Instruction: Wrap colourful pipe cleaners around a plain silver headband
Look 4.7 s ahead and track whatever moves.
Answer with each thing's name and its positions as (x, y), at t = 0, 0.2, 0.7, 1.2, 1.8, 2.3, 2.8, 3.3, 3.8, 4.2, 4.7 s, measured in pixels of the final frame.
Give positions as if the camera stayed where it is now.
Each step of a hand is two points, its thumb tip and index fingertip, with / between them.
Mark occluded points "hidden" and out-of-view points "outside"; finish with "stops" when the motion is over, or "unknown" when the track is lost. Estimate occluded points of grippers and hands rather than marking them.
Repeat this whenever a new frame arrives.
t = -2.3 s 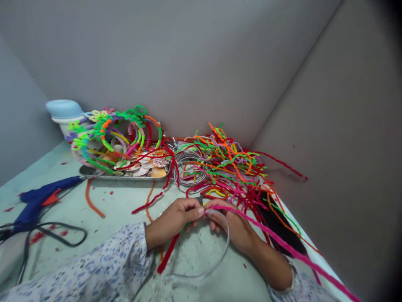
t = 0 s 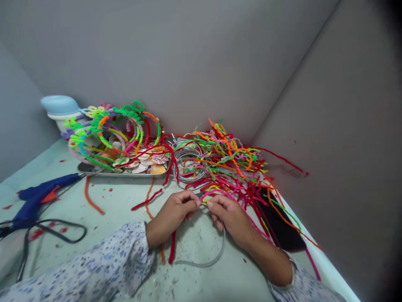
silver headband partly wrapped in red and green: (205, 208) (205, 208) (205, 206) (203, 201) (205, 200) (204, 204) (204, 209) (204, 209) (204, 210) (209, 202) (217, 202)
pink pipe cleaner: (246, 216) (245, 213) (240, 206) (231, 195) (230, 190) (235, 200) (235, 203) (235, 201) (235, 203) (230, 196) (236, 195)
left hand: (198, 205)/(199, 209) (201, 203)/(199, 209) (202, 201)/(203, 206) (199, 199)/(198, 204) (202, 202)/(201, 199) (200, 203)/(201, 204) (198, 206)/(200, 208) (198, 206)/(202, 205) (199, 205)/(201, 206) (200, 202)/(198, 202) (205, 211)/(206, 210)
right hand: (207, 202)/(211, 211) (207, 202)/(211, 211) (208, 201)/(211, 210) (208, 203)/(206, 203) (211, 201)/(207, 200) (210, 202)/(206, 202) (209, 205)/(209, 215) (209, 204)/(205, 207) (208, 205)/(206, 212) (211, 203)/(206, 200) (211, 203)/(210, 203)

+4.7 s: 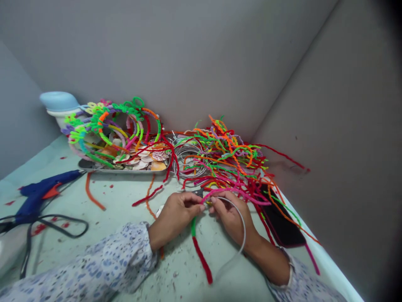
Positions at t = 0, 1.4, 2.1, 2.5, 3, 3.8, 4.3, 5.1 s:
left hand: (206, 206)/(206, 206) (205, 200)/(205, 212) (205, 203)/(204, 214) (204, 202)/(201, 213) stops

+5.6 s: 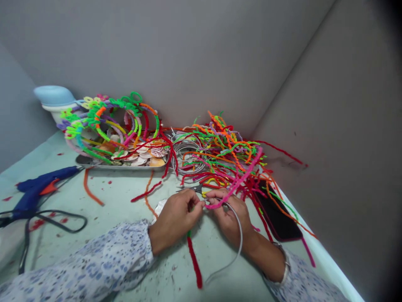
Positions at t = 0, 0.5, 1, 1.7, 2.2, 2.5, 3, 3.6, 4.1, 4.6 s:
silver headband partly wrapped in red and green: (217, 200) (218, 197) (220, 190) (206, 172) (206, 170) (206, 172) (216, 189) stops
pink pipe cleaner: (239, 182) (234, 182) (226, 175) (218, 181) (229, 180) (230, 178) (237, 180) (236, 180) (239, 179) (241, 178)
left hand: (201, 203)/(198, 210) (202, 204)/(198, 211) (200, 197)/(197, 205) (198, 189)/(196, 200) (196, 186)/(194, 199) (196, 186)/(194, 198) (204, 196)/(202, 205) (205, 199)/(203, 205) (208, 199)/(207, 206) (207, 199)/(206, 206)
right hand: (213, 201)/(208, 196) (211, 199)/(208, 193) (209, 200)/(208, 195) (212, 194)/(211, 199) (221, 187)/(219, 189) (222, 186)/(219, 191) (206, 198)/(203, 199) stops

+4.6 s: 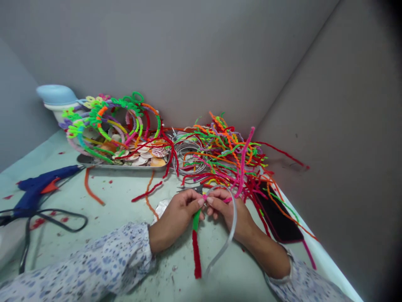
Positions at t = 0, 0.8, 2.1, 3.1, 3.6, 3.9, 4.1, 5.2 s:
silver headband partly wrapped in red and green: (217, 187) (209, 177) (215, 189) (208, 198) (207, 201) (207, 202) stops
pink pipe cleaner: (242, 179) (245, 175) (221, 156) (232, 181) (236, 192) (238, 201) (237, 197) (234, 195)
left hand: (207, 199)/(207, 207) (211, 205)/(209, 213) (203, 196)/(202, 200) (203, 201)/(205, 201) (202, 202)/(204, 202) (200, 202)/(204, 204) (201, 203)/(204, 203) (195, 201)/(201, 205)
right hand: (208, 198)/(206, 202) (210, 203)/(209, 206) (219, 185)/(207, 198) (208, 200)/(205, 195) (208, 201)/(207, 202) (207, 201)/(210, 210) (207, 201)/(210, 208) (210, 200)/(207, 204)

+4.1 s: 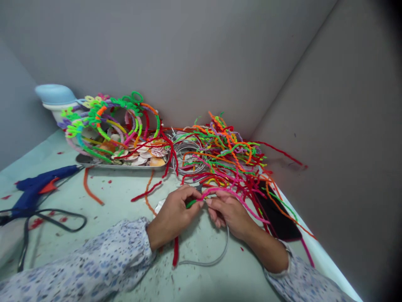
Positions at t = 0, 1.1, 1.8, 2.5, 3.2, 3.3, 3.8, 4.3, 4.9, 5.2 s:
silver headband partly wrapped in red and green: (205, 201) (205, 204) (205, 205) (206, 203) (206, 206) (206, 205) (206, 205) (207, 206) (207, 208) (207, 210)
pink pipe cleaner: (236, 196) (233, 194) (235, 197) (232, 198) (234, 202) (234, 202) (234, 201) (233, 193) (234, 195) (234, 205)
left hand: (201, 202)/(204, 202) (195, 201)/(201, 204) (195, 201)/(202, 202) (201, 193)/(197, 203) (201, 197)/(198, 206) (202, 197)/(198, 205) (200, 197)/(200, 203) (199, 200)/(198, 204) stops
right hand: (206, 200)/(210, 207) (209, 199)/(207, 203) stops

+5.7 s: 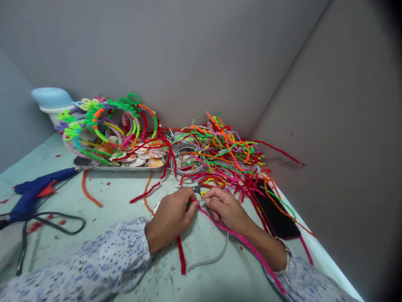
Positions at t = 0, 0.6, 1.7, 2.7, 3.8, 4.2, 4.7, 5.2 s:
silver headband partly wrapped in red and green: (205, 210) (204, 207) (204, 197) (209, 200) (210, 204) stops
pink pipe cleaner: (246, 242) (247, 242) (246, 240) (249, 242) (225, 241) (221, 235) (219, 234) (218, 241)

